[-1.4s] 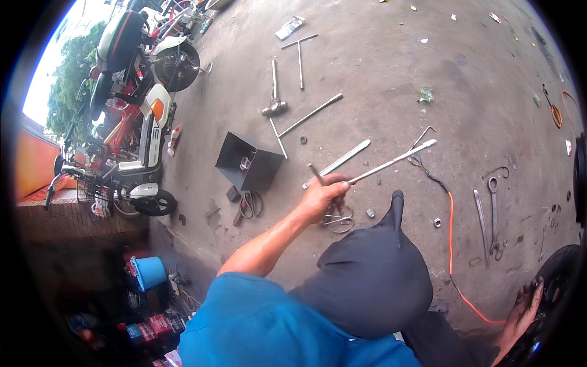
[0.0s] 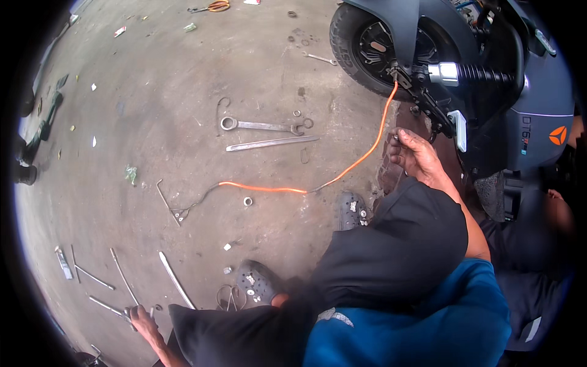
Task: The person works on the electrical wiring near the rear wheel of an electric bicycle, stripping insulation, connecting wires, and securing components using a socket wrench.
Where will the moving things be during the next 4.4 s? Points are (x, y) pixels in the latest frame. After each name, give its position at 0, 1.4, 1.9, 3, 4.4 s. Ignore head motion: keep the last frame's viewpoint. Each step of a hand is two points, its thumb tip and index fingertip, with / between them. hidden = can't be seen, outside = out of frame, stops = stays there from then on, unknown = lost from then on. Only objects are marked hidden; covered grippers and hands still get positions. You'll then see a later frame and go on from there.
long T-handle socket wrench: (125, 278) (363, 149) (378, 148) (383, 132) (372, 127)
left hand: (137, 307)/(139, 307) (326, 195)/(315, 183) (356, 195)/(345, 187) (364, 177)/(354, 165) (355, 162)/(341, 157)
right hand: (402, 131)/(391, 132) (400, 108)/(391, 105) (400, 94)/(390, 91) (405, 87)/(398, 86) (398, 100)/(398, 88)

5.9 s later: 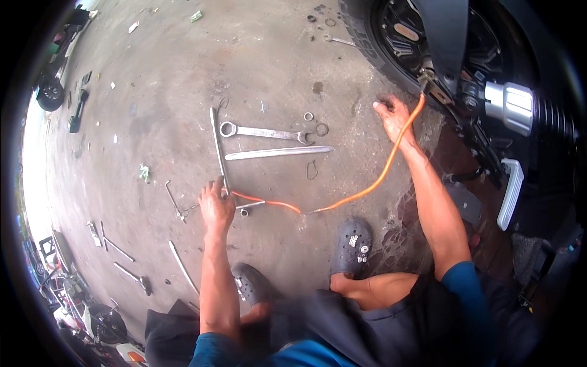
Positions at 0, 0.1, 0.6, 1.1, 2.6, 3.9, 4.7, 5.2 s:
small metal bolt: hidden hidden hidden hidden (424, 171) (389, 126) (418, 133) (446, 111)
left hand: (227, 194)/(220, 174) (231, 158)/(228, 141) (290, 57)/(298, 41) (297, 52)/(300, 46) (364, 178)/(363, 162) (393, 136)/(388, 126) (421, 138)/(415, 129) (451, 116)/(447, 111)
right hand: (374, 107)/(380, 100) (375, 124)/(381, 116) (417, 234)/(420, 226) (407, 221)/(408, 213) (434, 166)/(419, 163) (473, 153)/(481, 126) (479, 172)/(486, 135) (476, 173)/(484, 137)

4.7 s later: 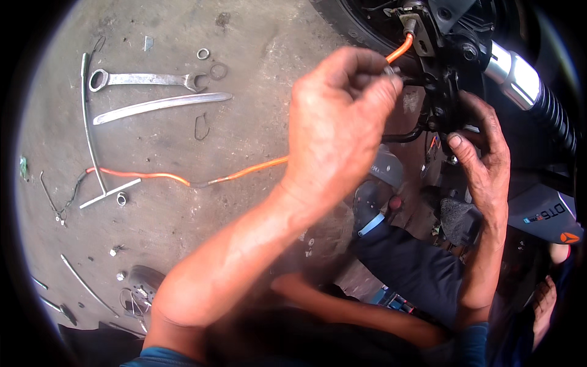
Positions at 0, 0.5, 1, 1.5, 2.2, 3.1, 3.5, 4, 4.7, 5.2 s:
small metal bolt: (392, 72) (417, 59) (423, 49) (427, 48) (423, 49) (423, 51) (412, 82) hidden hidden hidden
left hand: (400, 77)/(382, 66) (426, 65)/(416, 60) (425, 55)/(422, 53) (428, 55)/(420, 49) (430, 51)/(423, 49) (428, 55)/(422, 50) (421, 98)/(409, 93) (398, 40)/(389, 12) (390, 27)/(387, 13) (387, 25)/(385, 7)
right hand: (452, 137)/(463, 98) (449, 138)/(461, 99) (448, 140)/(461, 102) (446, 144)/(460, 108) (445, 140)/(457, 107) (445, 141)/(457, 107) (450, 135)/(462, 103) (411, 105)/(414, 76) (384, 80)/(407, 56) (394, 96)/(411, 64)

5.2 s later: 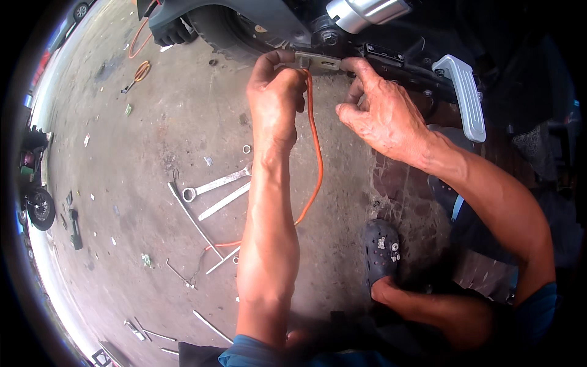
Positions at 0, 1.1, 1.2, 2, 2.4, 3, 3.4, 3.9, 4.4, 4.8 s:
slotted metal axle bracket: (318, 61) (323, 66) (322, 65) (323, 68) (319, 64) (323, 65) (318, 69) (323, 71) stops
left hand: (296, 74)/(293, 57) (300, 83)/(300, 68) (301, 82)/(300, 69) (301, 82)/(299, 69) (300, 76)/(299, 65) (304, 64)/(309, 62) (298, 66)/(296, 65) (305, 68)/(309, 62) (310, 69)/(311, 67) (311, 68)/(312, 68)
right hand: (350, 107)/(350, 69) (350, 105)/(353, 74) (353, 99)/(356, 71) (359, 106)/(357, 72) (355, 99)/(353, 63) (360, 102)/(356, 62) (354, 108)/(325, 53) (358, 109)/(332, 52) (357, 104)/(328, 51) (357, 110)/(338, 53)

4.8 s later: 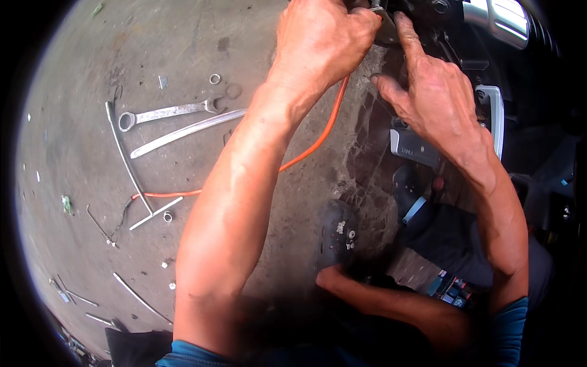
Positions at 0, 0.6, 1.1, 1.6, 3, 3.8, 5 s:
slotted metal axle bracket: (386, 26) (379, 25) (379, 17) (385, 28) (379, 32) (382, 6) (396, 9)
orange motor cable: (290, 163) (290, 160) (285, 165) (287, 163) (297, 163) (308, 158) (282, 186)
left hand: (376, 12)/(369, 14) (360, 12)/(366, 12) (361, 12)/(364, 18) (353, 11)/(360, 18) (364, 11)/(359, 18) outside/(367, 20) (251, 91)/(256, 81)
right hand: (388, 81)/(402, 17) (370, 126)/(375, 89) (373, 151)/(374, 113) (380, 151)/(378, 117) (398, 28)/(359, 25) (398, 12)/(382, 11) (383, 29)/(367, 26)

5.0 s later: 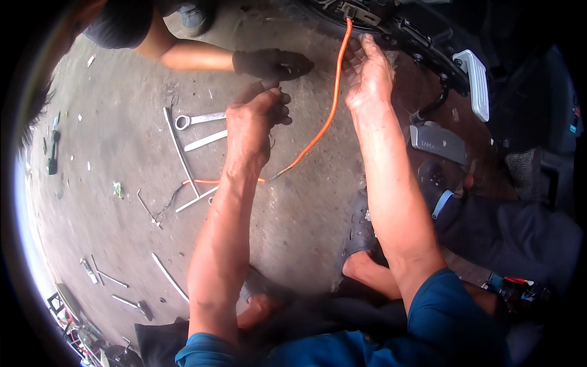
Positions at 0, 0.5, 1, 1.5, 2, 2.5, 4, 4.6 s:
orange motor cable: (292, 166) (292, 166) (292, 166) (292, 166) (292, 166) (292, 166) (308, 139) (307, 136)
left hand: (277, 89)/(281, 84) (361, 43)/(354, 38) (334, 19)/(333, 8) (337, 20)/(344, 12) (339, 27)/(342, 12) (344, 28)/(341, 10) (342, 38)/(344, 25) (334, 33)/(333, 16)
right hand: (367, 34)/(358, 35) (382, 66)/(374, 64) (333, 34)/(376, 26) (348, 18)/(379, 23) (352, 31)/(379, 28) (343, 42)/(372, 30) (366, 36)/(354, 38) (362, 17)/(352, 18)

